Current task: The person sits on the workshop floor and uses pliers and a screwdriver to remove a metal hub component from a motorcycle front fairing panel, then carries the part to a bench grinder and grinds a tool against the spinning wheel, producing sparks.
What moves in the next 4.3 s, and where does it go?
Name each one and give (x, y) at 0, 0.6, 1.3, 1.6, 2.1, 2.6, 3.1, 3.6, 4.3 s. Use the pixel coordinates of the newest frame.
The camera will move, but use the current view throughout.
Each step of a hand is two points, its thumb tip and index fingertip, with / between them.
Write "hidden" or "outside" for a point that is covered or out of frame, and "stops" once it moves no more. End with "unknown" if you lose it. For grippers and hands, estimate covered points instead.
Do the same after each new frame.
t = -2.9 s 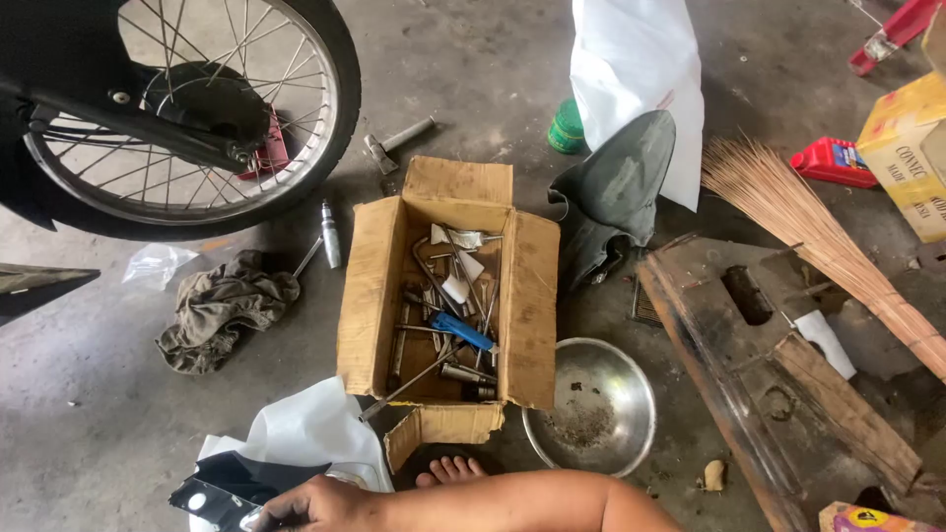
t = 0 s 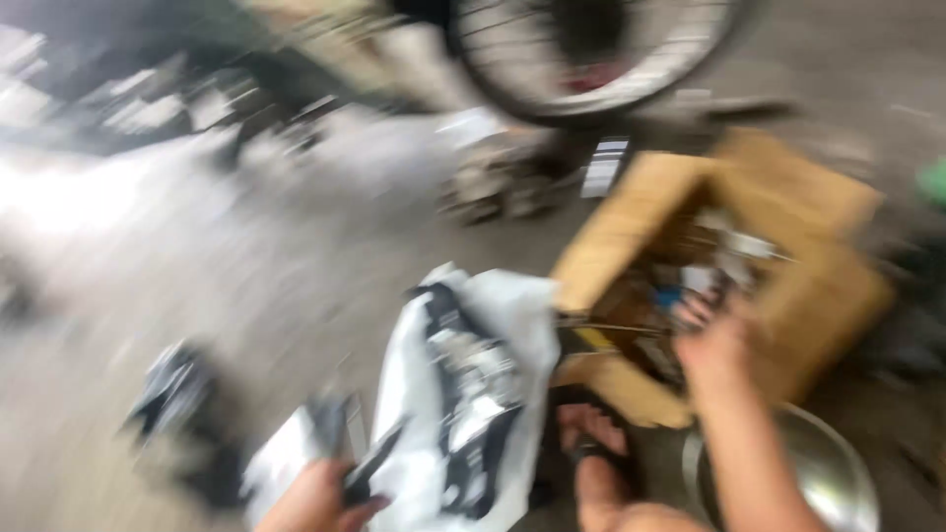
small silver wrench: hidden (621, 206) (410, 510) (410, 512) (408, 511) (406, 509) (403, 508) hidden hidden
right hand: (741, 284)/(720, 284) (611, 248)/(605, 241) (390, 520)/(400, 513) (386, 526)/(399, 520) stops

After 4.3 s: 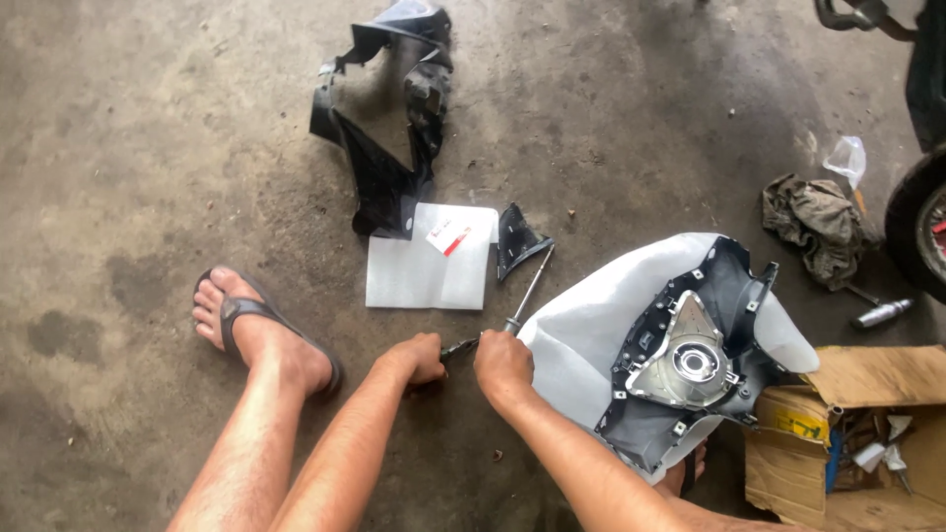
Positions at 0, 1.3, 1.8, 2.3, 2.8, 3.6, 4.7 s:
green-handled pliers: (451, 352) (465, 380) (467, 375) (468, 397) (701, 499) (739, 531) (697, 474)
small silver wrench: hidden (564, 346) (566, 401) stops
small metal clip with screw: hidden hidden hidden (584, 297) (669, 377) (711, 441) (678, 401)
left hand: (443, 375)/(434, 363) (483, 377)/(462, 369) (504, 324)/(504, 317) (568, 298)/(573, 282) (664, 368)/(667, 352) (697, 428)/(705, 413) (685, 403)/(698, 394)
right hand: (488, 347)/(493, 353) (553, 362)/(565, 348) (434, 421)/(476, 387) (511, 448)/(515, 427) outside outside (728, 518)/outside

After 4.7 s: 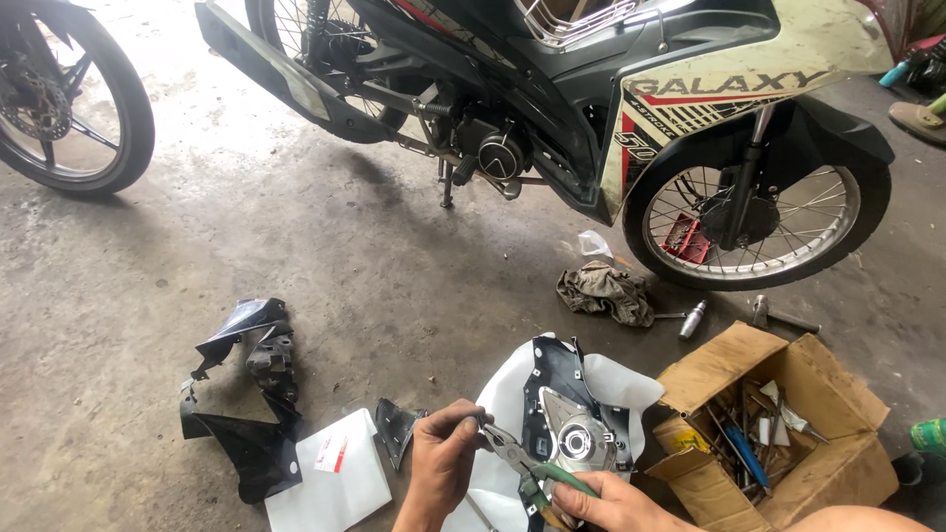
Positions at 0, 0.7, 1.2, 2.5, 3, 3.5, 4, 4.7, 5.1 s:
green-handled pliers: (534, 471) (528, 481) (528, 485) (543, 430) (498, 403) (404, 428) (400, 501) (409, 501) (412, 503)
long screwdriver with gray handle: (434, 454) (434, 454) (434, 454) (434, 454) (434, 454) (434, 454) (441, 429) (464, 457) (459, 456)
small metal clip with screw: (482, 426) (485, 429) (482, 433) (511, 379) (475, 359) (409, 391) (418, 472) (435, 477) (436, 475)
left hand: (474, 422)/(482, 412) (484, 438)/(488, 418) (484, 445)/(482, 424) (569, 463)/(572, 431) (519, 404)/(525, 411) (421, 444)/(395, 438) (398, 520)/(382, 503) (391, 511)/(390, 506) (392, 511)/(391, 509)
right hand: (560, 488)/(565, 515) (555, 502)/(535, 507) (551, 495)/(552, 517) (583, 422)/(550, 446) (531, 405)/(517, 421) (443, 477)/(455, 471) (430, 481)/(452, 469) (479, 464)/(480, 448) (473, 461)/(472, 449)

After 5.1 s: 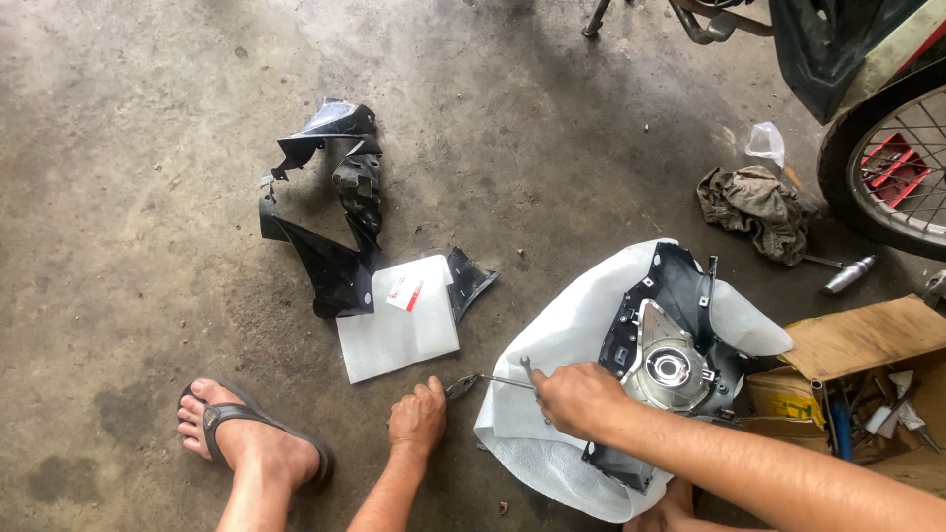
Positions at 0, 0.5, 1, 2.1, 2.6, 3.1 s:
long screwdriver with gray handle: (528, 386) (466, 391) (408, 399) (382, 424) (395, 431) (431, 434)
right hand: (544, 398)/(543, 382) (518, 391)/(524, 392) (497, 414)/(502, 416) (501, 414)/(504, 416) (504, 413)/(506, 414) (518, 413)/(517, 412)

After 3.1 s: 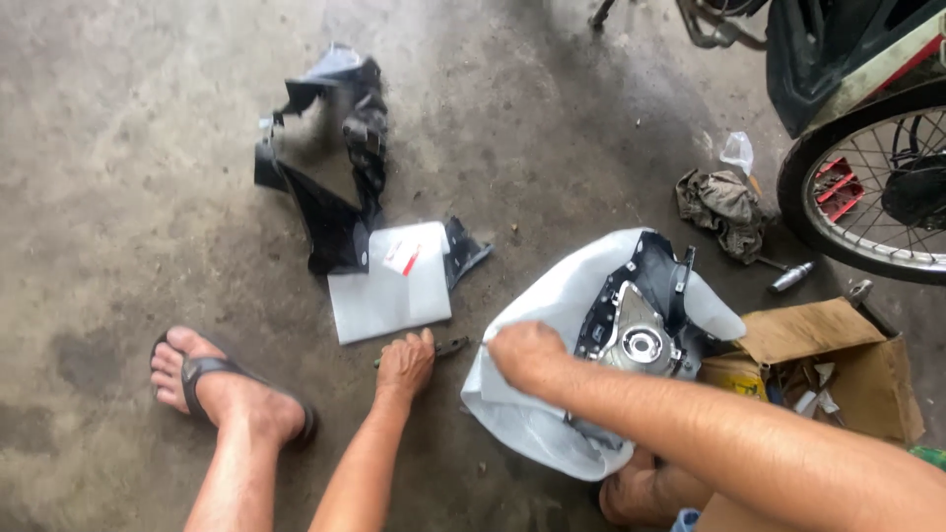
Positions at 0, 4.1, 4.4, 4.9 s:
green-handled pliers: (439, 350) hidden (415, 326) (416, 325)
white foam pouch with red label: (390, 284) hidden (375, 264) (375, 264)
right hand: (514, 361)/(512, 361) (473, 364)/(473, 362) (496, 351)/(494, 353) (505, 352)/(503, 352)

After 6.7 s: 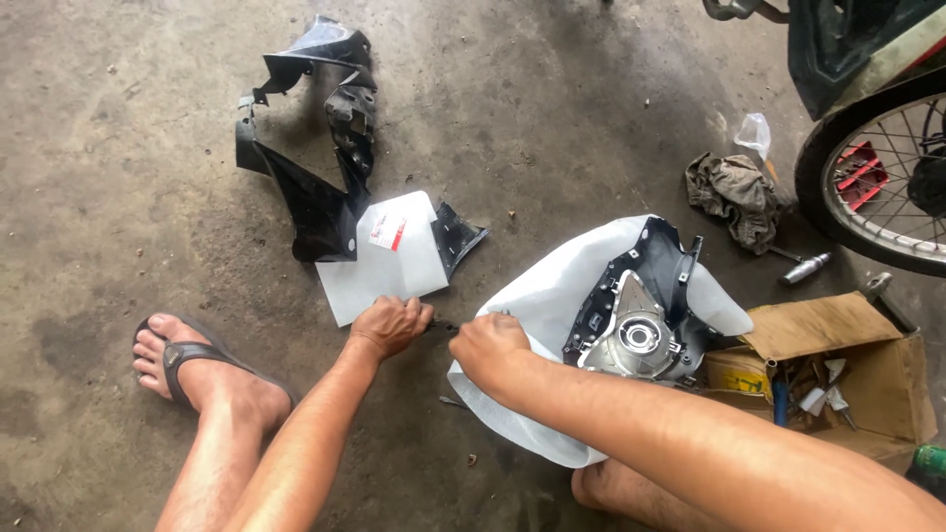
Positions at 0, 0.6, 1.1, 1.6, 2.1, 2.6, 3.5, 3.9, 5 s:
green-handled pliers: (435, 325) (437, 317) (436, 317) (439, 316) (463, 347) (439, 302) (422, 317) stops
long screwdriver with gray handle: (478, 333) (470, 326) (464, 321) (498, 321) (530, 321) (483, 331) (618, 312) (633, 310) (770, 354)
black fairing with chrome headlight: (636, 325) (636, 325) (636, 325) (636, 325) (636, 325) (636, 325) (653, 317) (655, 311) (789, 373)
large white foam wrap: (544, 303) (544, 303) (544, 303) (544, 303) (544, 303) (544, 303) (593, 365) (596, 365) (725, 329)
left hand: (414, 316)/(412, 312) (415, 314)/(409, 313) (415, 313)/(409, 310) (422, 315)/(417, 316) (440, 350)/(448, 331) (435, 325)/(422, 293) (478, 334)/(486, 321) (512, 398)/(518, 396) (688, 408)/(684, 381)
right hand: (482, 357)/(481, 357) (481, 329)/(482, 331) (487, 324)/(488, 322) (472, 322)/(476, 323) (526, 328)/(550, 327) (471, 367)/(506, 362) (631, 368)/(655, 325) (632, 371)/(654, 330) (728, 398)/(695, 386)

